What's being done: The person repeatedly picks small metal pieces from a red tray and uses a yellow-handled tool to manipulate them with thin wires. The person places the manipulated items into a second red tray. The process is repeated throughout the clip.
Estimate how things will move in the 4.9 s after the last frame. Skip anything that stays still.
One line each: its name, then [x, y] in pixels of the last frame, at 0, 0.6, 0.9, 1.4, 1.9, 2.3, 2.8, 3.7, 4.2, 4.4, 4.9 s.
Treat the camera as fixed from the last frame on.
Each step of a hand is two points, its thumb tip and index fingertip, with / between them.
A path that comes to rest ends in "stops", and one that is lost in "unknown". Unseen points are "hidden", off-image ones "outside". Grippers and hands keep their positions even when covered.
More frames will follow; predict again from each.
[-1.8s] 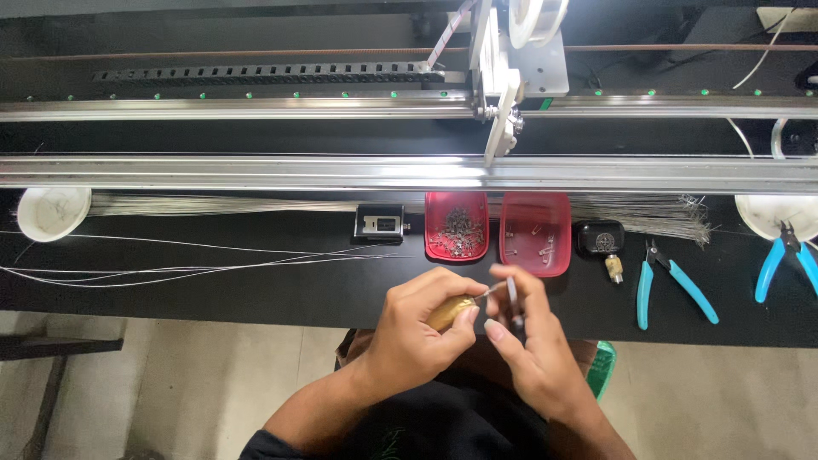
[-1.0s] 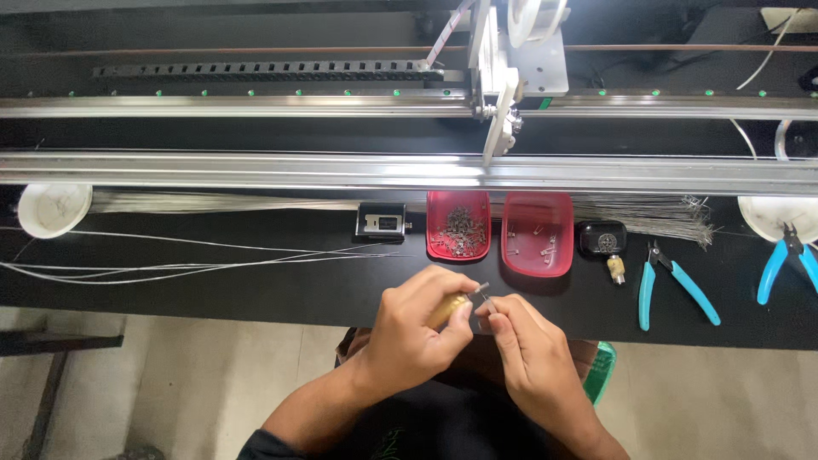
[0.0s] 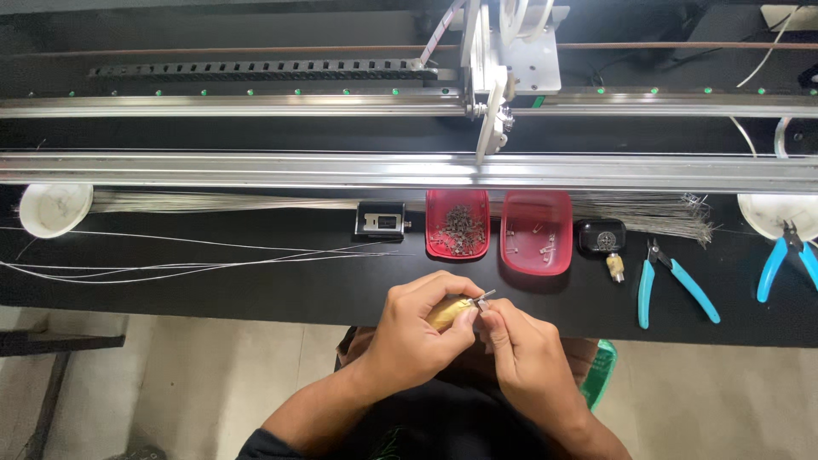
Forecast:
yellow-handled pin tool: [452, 312] [450, 305] [448, 289] [465, 252] [482, 255] [485, 248] [483, 252] [435, 231] [431, 248] [448, 273] [453, 309]
dark-handled flat-nose pliers: [484, 313] [486, 310] [521, 299] [524, 303] [523, 307] [523, 307] [523, 310] [518, 312] [523, 315] [510, 325] [565, 310]
small metal piece: [481, 300] [479, 293] [475, 280] hidden hidden hidden hidden hidden hidden hidden hidden
small metal piece: hidden hidden hidden hidden hidden hidden hidden hidden hidden [489, 284] [506, 290]
left hand: [469, 310]/[478, 297] [470, 306]/[478, 292] [470, 288]/[475, 280] [482, 252]/[487, 248] [465, 256]/[468, 253] [467, 249]/[463, 252] [463, 248]/[461, 252] [457, 234]/[457, 226] [465, 253]/[465, 253] [480, 281]/[478, 283] [470, 307]/[489, 275]
right hand: [490, 316]/[485, 336] [500, 310]/[484, 326] [530, 305]/[508, 319] [523, 314]/[509, 322] [521, 317]/[509, 323] [518, 318]/[508, 322] [512, 318]/[507, 323] [504, 319]/[500, 323] [491, 305]/[498, 306] [490, 295]/[490, 289] [522, 295]/[520, 291]

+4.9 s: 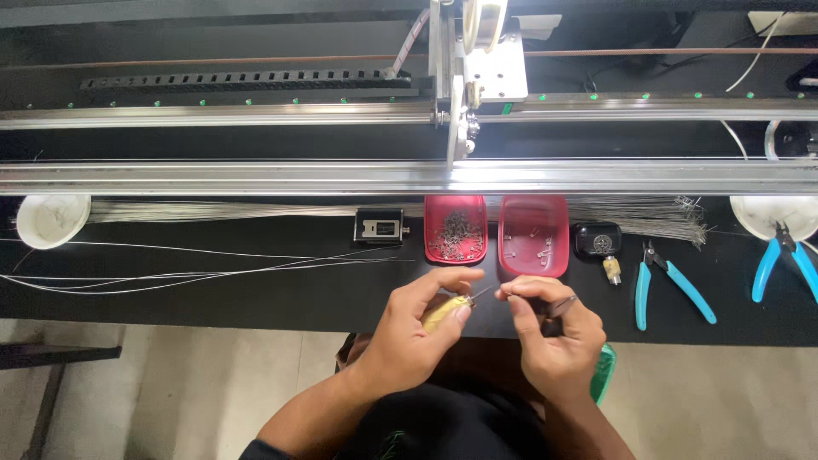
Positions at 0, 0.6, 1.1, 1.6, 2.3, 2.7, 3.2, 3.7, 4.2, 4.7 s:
yellow-handled pin tool: [447, 312] [452, 319] [458, 326] [442, 313] [447, 319] [451, 321] [451, 320] [467, 280] [439, 232] [440, 224]
dark-handled flat-nose pliers: [557, 310] [544, 313] [536, 300] [502, 318] [483, 316] [484, 320] [485, 321] [537, 302] [530, 309] [527, 314]
small metal piece: [500, 293] [498, 304] [491, 306] [474, 295] [477, 305] [479, 308] [479, 306] [491, 273] hidden hidden
left hand: [464, 309]/[483, 277] [476, 320]/[493, 305] [472, 319]/[489, 306] [463, 308]/[474, 292] [463, 314]/[477, 301] [467, 319]/[478, 301] [466, 318]/[477, 301] [485, 284]/[499, 271] [441, 241]/[438, 225] [440, 233]/[434, 229]
right hand: [515, 297]/[513, 293] [507, 306]/[508, 303] [497, 305]/[507, 289] [492, 331]/[485, 295] [491, 325]/[477, 326] [492, 326]/[482, 338] [497, 321]/[483, 335] [541, 312]/[515, 318] [539, 319]/[516, 324] [526, 325]/[510, 325]

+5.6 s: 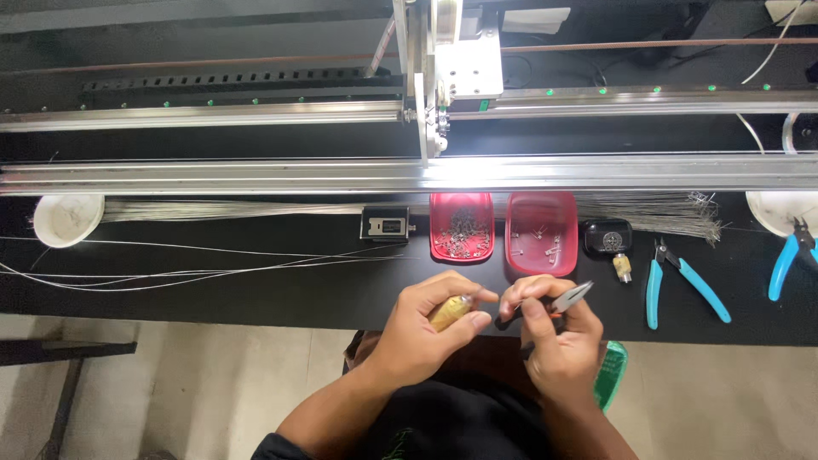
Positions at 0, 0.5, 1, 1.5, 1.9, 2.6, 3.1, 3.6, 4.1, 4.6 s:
yellow-handled pin tool: [450, 312] [452, 324] [453, 324] [442, 317] [447, 322] [443, 319] [440, 317] [448, 320] [445, 315] [467, 273]
dark-handled flat-nose pliers: [560, 304] [542, 305] [537, 305] [486, 306] [483, 310] [477, 313] [474, 313] [482, 316] [480, 316] [530, 297]
small metal piece: hidden [500, 307] [494, 307] [479, 298] [478, 300] [468, 302] [469, 303] [476, 306] [474, 301] [490, 265]
left hand: [485, 312]/[490, 302] [477, 323]/[495, 307] [476, 322]/[490, 303] [461, 311]/[470, 296] [456, 311]/[470, 298] [457, 313]/[460, 296] [457, 310]/[469, 302] [464, 317]/[470, 301] [462, 315]/[471, 300] [483, 270]/[490, 263]
right hand: [524, 302]/[521, 300] [510, 304]/[507, 304] [499, 306]/[497, 303] [493, 317]/[478, 304] [491, 319]/[475, 314] [484, 323]/[467, 317] [484, 322]/[474, 318] [488, 321]/[482, 335] [491, 317]/[483, 335] [542, 305]/[513, 307]

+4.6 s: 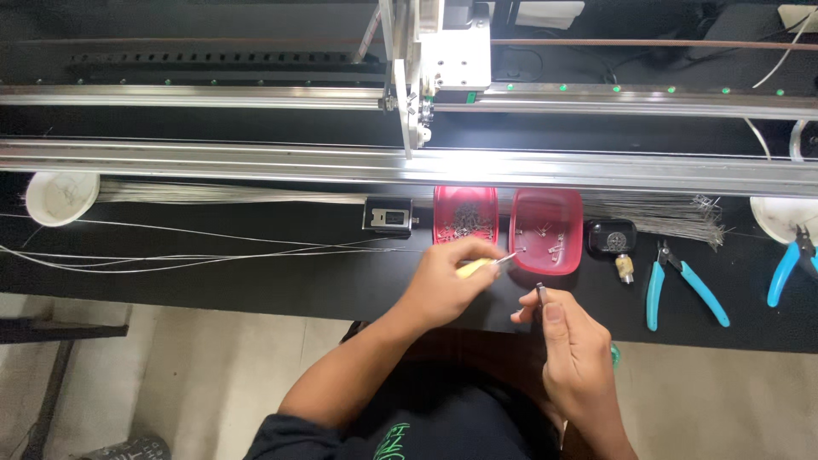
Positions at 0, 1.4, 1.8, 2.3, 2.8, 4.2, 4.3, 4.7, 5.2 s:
yellow-handled pin tool: [477, 267] [457, 290] [464, 321] [464, 320] [453, 316] [450, 317] [449, 316] [455, 318] [457, 305]
dark-handled flat-nose pliers: [542, 295] [545, 291] [556, 297] [541, 303] [499, 304] [487, 312] stops
small metal piece: hidden [501, 287] [507, 300] [504, 305] [492, 292] [483, 300] [482, 302] [487, 304] [488, 293]
left hand: [494, 265]/[501, 258] [489, 280]/[490, 289] [492, 313]/[504, 292] [490, 318]/[508, 306] [474, 309]/[484, 294] [468, 309]/[479, 300] [469, 310]/[481, 300] [476, 315]/[485, 303] [477, 303]/[487, 292]
right hand: [554, 304]/[523, 304] [508, 290]/[510, 282] [528, 298]/[522, 296] [516, 307]/[514, 299] [507, 321]/[497, 292] [496, 322]/[481, 315] [495, 325]/[481, 320] [497, 323]/[488, 335] [510, 313]/[488, 316]

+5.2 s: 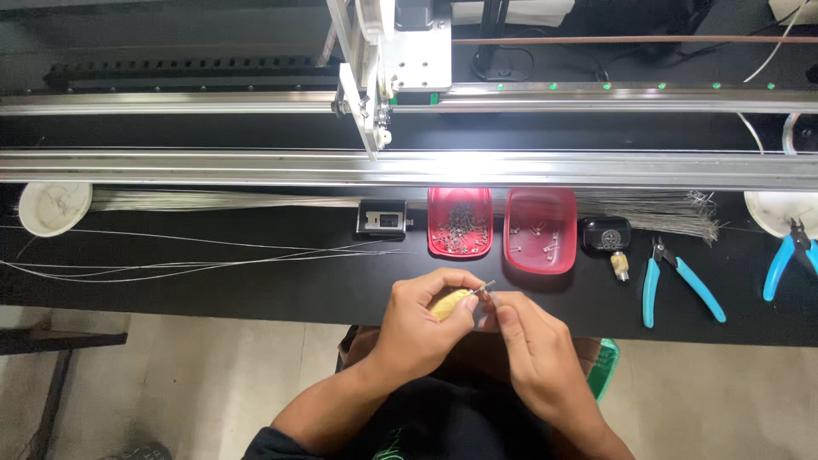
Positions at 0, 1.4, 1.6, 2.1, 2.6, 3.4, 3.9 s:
yellow-handled pin tool: [451, 303] [444, 226] [433, 221] [449, 289] [451, 318] [441, 307] [443, 304]
dark-handled flat-nose pliers: [487, 309] [514, 303] [514, 304] [540, 291] [543, 300] [487, 300] [485, 300]
small metal piece: hidden hidden hidden [491, 282] [498, 297] [479, 291] [478, 291]
left hand: [471, 301]/[481, 289] [437, 237]/[431, 234] [440, 226]/[436, 218] [483, 283]/[478, 272] [474, 316]/[487, 295] [463, 302]/[478, 288] [465, 301]/[478, 287]
right hand: [504, 309]/[483, 313] [514, 317]/[499, 317] [511, 316]/[498, 318] [499, 292]/[499, 279] [510, 296]/[506, 294] [495, 311]/[478, 295] [491, 312]/[478, 293]

